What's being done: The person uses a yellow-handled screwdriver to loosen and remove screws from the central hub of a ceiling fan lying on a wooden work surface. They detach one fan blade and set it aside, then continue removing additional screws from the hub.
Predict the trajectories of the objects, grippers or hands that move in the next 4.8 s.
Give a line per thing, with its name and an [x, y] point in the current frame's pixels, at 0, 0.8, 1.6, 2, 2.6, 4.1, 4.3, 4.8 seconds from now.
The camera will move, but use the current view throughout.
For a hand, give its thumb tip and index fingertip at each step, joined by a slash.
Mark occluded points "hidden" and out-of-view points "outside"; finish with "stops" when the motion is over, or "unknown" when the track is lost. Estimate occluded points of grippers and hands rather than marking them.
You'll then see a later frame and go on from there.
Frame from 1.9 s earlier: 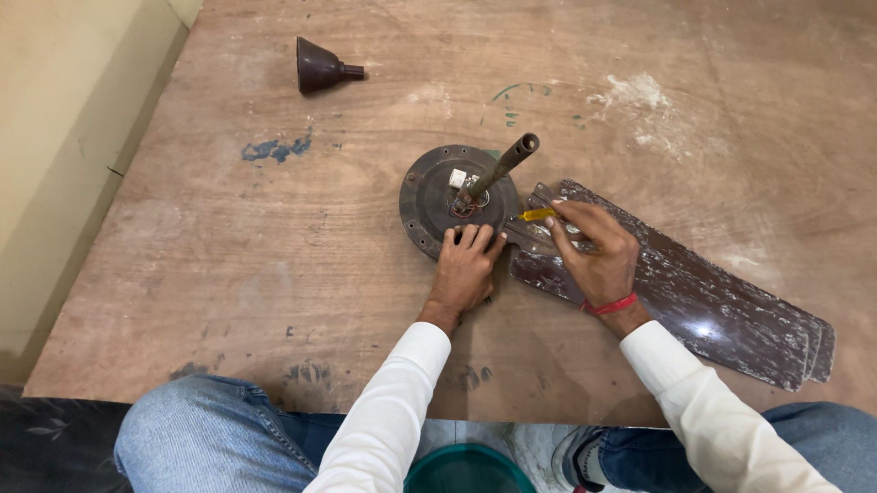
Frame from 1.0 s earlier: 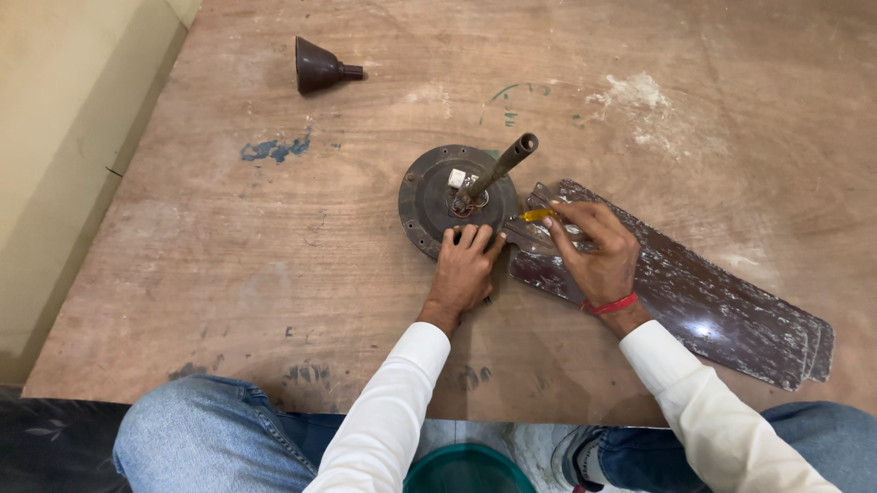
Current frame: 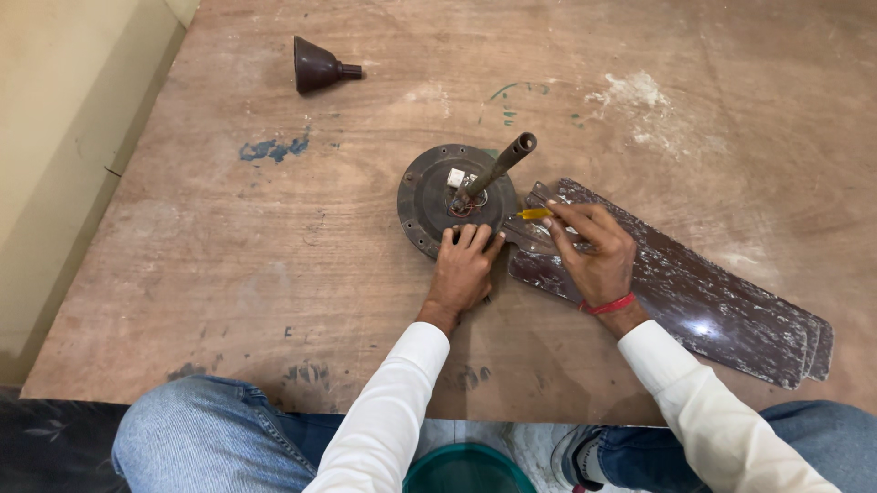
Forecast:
yellow-handled screwdriver: [533, 214] [533, 215] [535, 215] [536, 218] [557, 233] hidden hidden hidden
small metal screw: [510, 216] [510, 217] [509, 218] [512, 305] stops
left hand: [484, 272]/[501, 233] [483, 272]/[500, 233] [483, 272]/[500, 233] [484, 271]/[501, 233] [485, 274]/[502, 232] [491, 258]/[494, 223] [492, 260]/[491, 228] [473, 168]/[460, 115]
right hand: [547, 222]/[549, 201] [546, 224]/[548, 204] [551, 220]/[554, 202] [551, 222]/[550, 203] [543, 238]/[538, 220] [560, 282]/[561, 275] [563, 292]/[561, 284] [535, 314]/[526, 299]

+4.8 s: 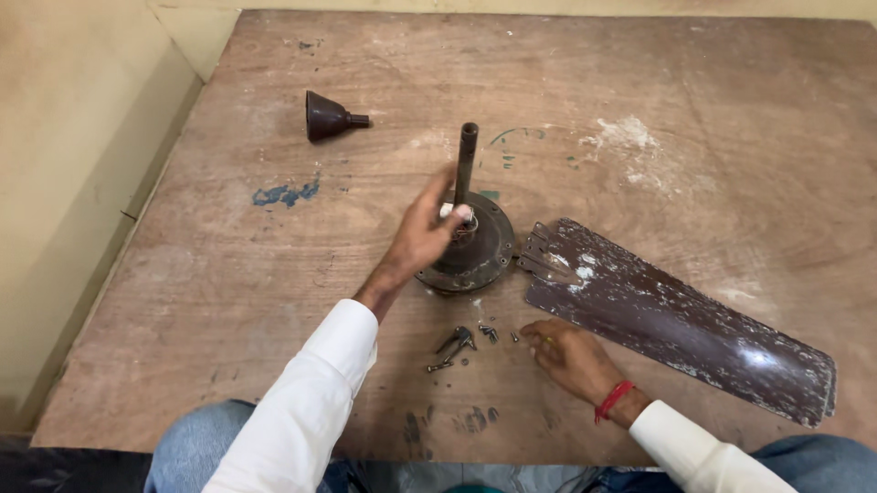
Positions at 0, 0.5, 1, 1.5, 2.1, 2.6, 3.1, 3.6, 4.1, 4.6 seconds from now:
yellow-handled screwdriver: hidden hidden hidden hidden hidden hidden hidden [539, 308] [556, 318] [526, 286]
ceiling fan motor hub with rod: [462, 241] [464, 235] [468, 241] [468, 247] [477, 246] [481, 250] [478, 252] [470, 252] [479, 256] [461, 239]
left hand: [468, 209]/[456, 161] [479, 187]/[477, 170] [483, 194]/[471, 176] [478, 208]/[492, 181] [496, 209]/[472, 196] [491, 222]/[499, 202] [491, 222]/[481, 201] [488, 221]/[474, 215] [472, 213]/[470, 213] [387, 202]/[404, 209]
right hand: [536, 349]/[526, 333] [539, 362]/[507, 329] [540, 359]/[517, 325] [538, 361]/[516, 328] [536, 359]/[515, 328] [535, 361]/[516, 328] [534, 359]/[515, 326] [525, 312]/[526, 284] [535, 298]/[531, 276] [504, 298]/[500, 239]

